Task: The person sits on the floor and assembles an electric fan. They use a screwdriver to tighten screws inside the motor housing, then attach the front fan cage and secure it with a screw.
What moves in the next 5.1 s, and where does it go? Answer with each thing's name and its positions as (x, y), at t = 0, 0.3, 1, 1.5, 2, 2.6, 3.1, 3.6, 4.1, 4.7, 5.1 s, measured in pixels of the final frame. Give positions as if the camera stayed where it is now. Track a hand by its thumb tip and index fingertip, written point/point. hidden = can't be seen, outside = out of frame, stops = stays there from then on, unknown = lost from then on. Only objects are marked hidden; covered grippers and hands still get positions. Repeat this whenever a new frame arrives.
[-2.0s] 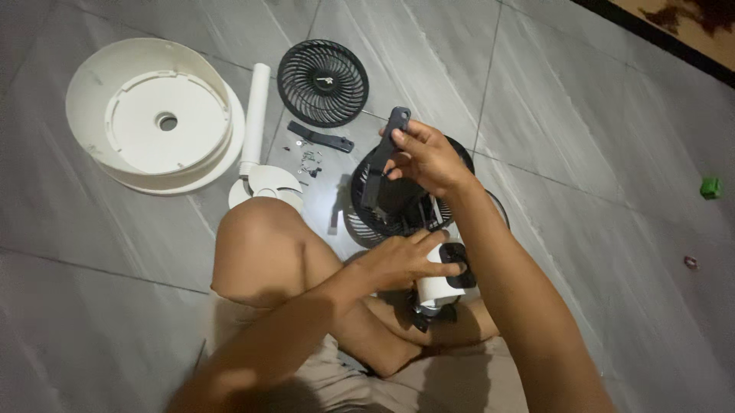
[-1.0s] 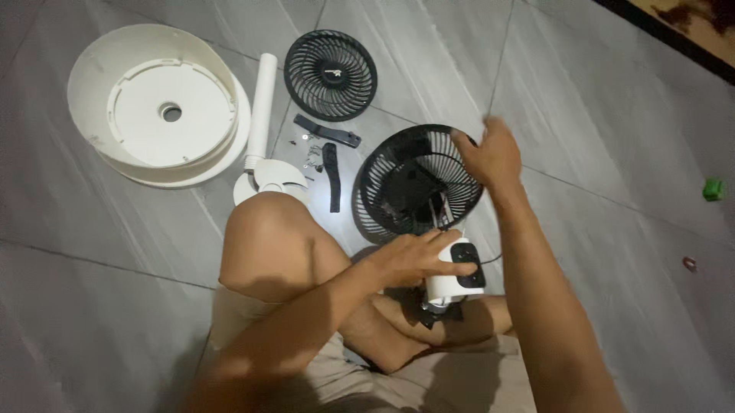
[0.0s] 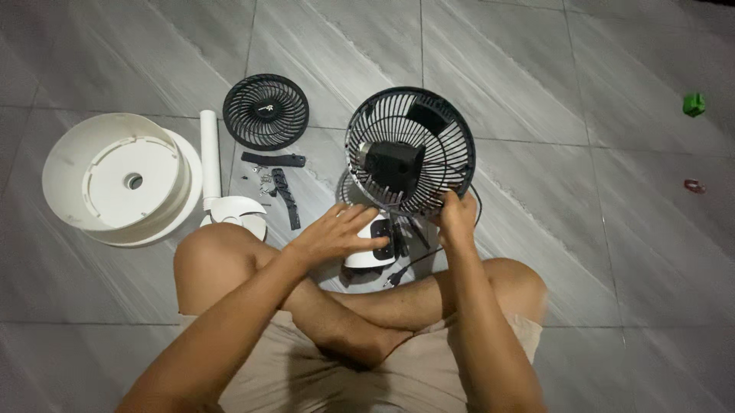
white housing with black control panel: (370, 244) (369, 244) (333, 264) stops
large black fan cage: (410, 151) (424, 136) (378, 164) (364, 181) (366, 182) (369, 182) (374, 183) (368, 187) (367, 193) (368, 193) (375, 193)
black motor housing: (392, 164) (401, 153) (356, 182) (343, 196) (340, 193) (347, 211) (338, 202) (359, 213) (356, 218) (318, 215) (324, 217)
left hand: (360, 237)/(386, 237) (357, 251)/(382, 263) (337, 236)/(332, 212) (352, 189)/(319, 187) (340, 202)/(312, 179) (345, 225)/(321, 177) (347, 230)/(303, 166) (352, 238)/(335, 197) (362, 246)/(334, 199) (285, 205)/(323, 196) (283, 200)/(325, 195)
right hand: (447, 194)/(440, 189) (453, 189)/(450, 180) (419, 215)/(425, 194) (402, 231)/(421, 206) (397, 236)/(425, 212) (403, 237)/(422, 211) (403, 233)/(414, 216) (401, 219)/(396, 219) (401, 219)/(402, 226) (405, 224)/(412, 224) (414, 224)/(433, 215)

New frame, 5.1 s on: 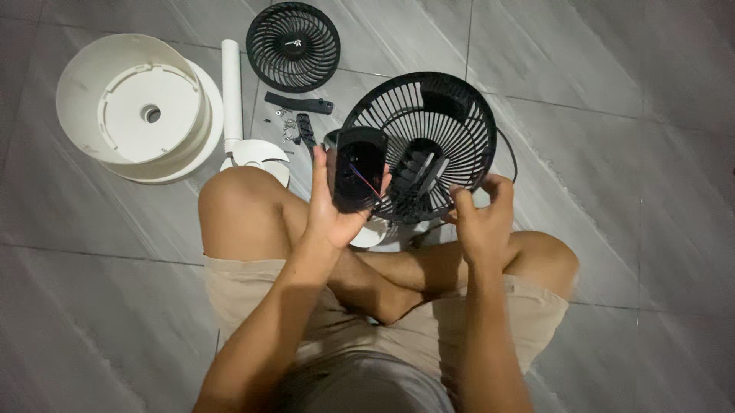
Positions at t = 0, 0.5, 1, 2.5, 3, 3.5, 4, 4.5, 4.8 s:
large black fan cage: (419, 147) (418, 149) (415, 149) (396, 148) (400, 146) (400, 146) (400, 146) (400, 146) (415, 132)
black motor housing: (357, 169) (350, 170) (352, 166) (363, 175) (373, 177) (350, 168) (343, 168) stops
black-handled screwdriver: hidden hidden hidden hidden hidden (452, 199) (469, 177) (487, 152) (494, 138)
left hand: (314, 146)/(360, 144) (315, 158)/(358, 159) (318, 157)/(361, 159) (355, 185)/(345, 145) (379, 204)/(357, 145) (332, 162)/(348, 153) (305, 151)/(332, 147) (305, 154)/(333, 146) (300, 154)/(326, 145)
right hand: (457, 186)/(479, 178) (455, 178)/(476, 172) (455, 166)/(475, 165) (449, 161)/(449, 161) (460, 159)/(453, 169) (450, 204)/(457, 200) (438, 207)/(443, 201) (465, 159)/(465, 176) (472, 158)/(483, 153)

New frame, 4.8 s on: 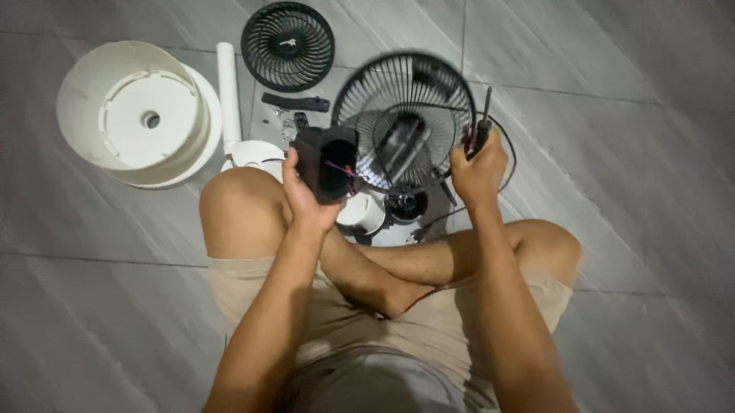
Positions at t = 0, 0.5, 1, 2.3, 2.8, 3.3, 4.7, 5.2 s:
large black fan cage: (403, 123) (363, 139) (351, 146) (359, 145) stops
black motor housing: (327, 163) (332, 158) (348, 168) (379, 159) (395, 164) (392, 160) (397, 169) (398, 169)
black-handled screwdriver: (482, 126) (436, 182) (441, 151) (473, 123) (395, 167) stops
left hand: (290, 149)/(316, 139) (294, 148)/(326, 130) (322, 143)/(367, 146) (355, 144)/(390, 150) (363, 143)/(387, 151) (363, 143)/(387, 150) (369, 145)/(395, 156) (368, 144)/(393, 153)
right hand: (461, 147)/(472, 141) (423, 175)/(440, 145) (408, 154)/(421, 131) (477, 148)/(472, 146) (406, 179)/(412, 167) (392, 173)/(402, 170) (394, 173)/(409, 176) (395, 173)/(408, 175)

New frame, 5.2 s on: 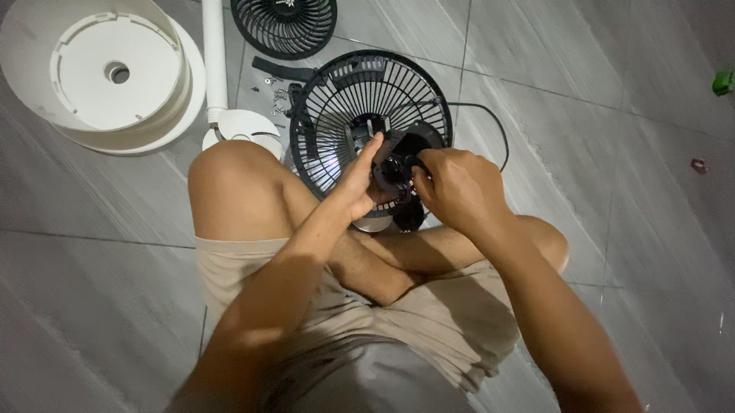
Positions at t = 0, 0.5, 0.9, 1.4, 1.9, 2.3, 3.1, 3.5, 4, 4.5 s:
black motor housing: (404, 161) (401, 167) (400, 167) (394, 161) (389, 164) (385, 167) (379, 164) (380, 166) (380, 160) (386, 158)
black-handled screwdriver: (413, 163) (418, 156) hidden hidden hidden hidden hidden hidden hidden (403, 134)
left hand: (378, 132)/(398, 144) (383, 136)/(385, 140) (383, 137)/(378, 140) (367, 135)/(392, 140) (367, 140)/(390, 142) (366, 138)/(393, 144) (366, 136)/(391, 143) stops
right hand: (417, 168)/(428, 172) (415, 165)/(430, 176) (408, 182)/(430, 176) (408, 177)/(417, 165) (411, 172)/(410, 157) (406, 170)/(404, 161) (398, 168)/(390, 148) (390, 171)/(387, 143) (401, 160)/(389, 134) (402, 149)/(396, 120)

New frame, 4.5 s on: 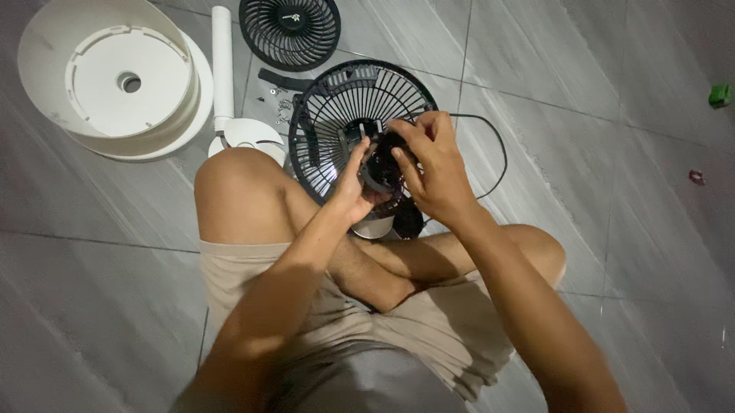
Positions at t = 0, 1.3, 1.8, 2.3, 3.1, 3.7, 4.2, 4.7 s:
black-handled screwdriver: (400, 140) (384, 180) (406, 165) (407, 165) (409, 166) (411, 167) (409, 166) (396, 157)
right hand: (399, 154)/(394, 127) (377, 196)/(385, 171) (415, 174)/(418, 160) (412, 173)/(416, 158) (410, 174)/(414, 159) (409, 175)/(414, 160) (411, 175)/(414, 159) (390, 175)/(392, 154)

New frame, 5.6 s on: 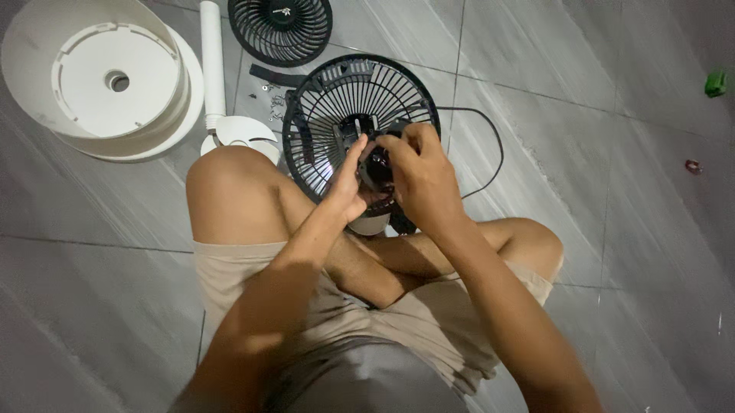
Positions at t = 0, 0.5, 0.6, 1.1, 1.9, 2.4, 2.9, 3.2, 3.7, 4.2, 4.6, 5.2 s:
black-handled screwdriver: (388, 151) (392, 149) (394, 152) (506, 146) (468, 159) (471, 169) stops
dark metal tweezers: hidden hidden hidden (438, 182) (438, 182) (432, 173) (488, 144) (413, 150) (396, 147) (394, 148) (394, 150) hidden
right hand: (394, 158)/(383, 134) (399, 159)/(386, 125) (395, 162)/(383, 127) (507, 117)/(514, 98) (441, 161)/(443, 154) (437, 174)/(438, 172) (502, 151)/(499, 139) (424, 159)/(410, 149) (410, 162)/(400, 151) (405, 159)/(395, 150) (408, 160)/(398, 152) (402, 162)/(403, 164)

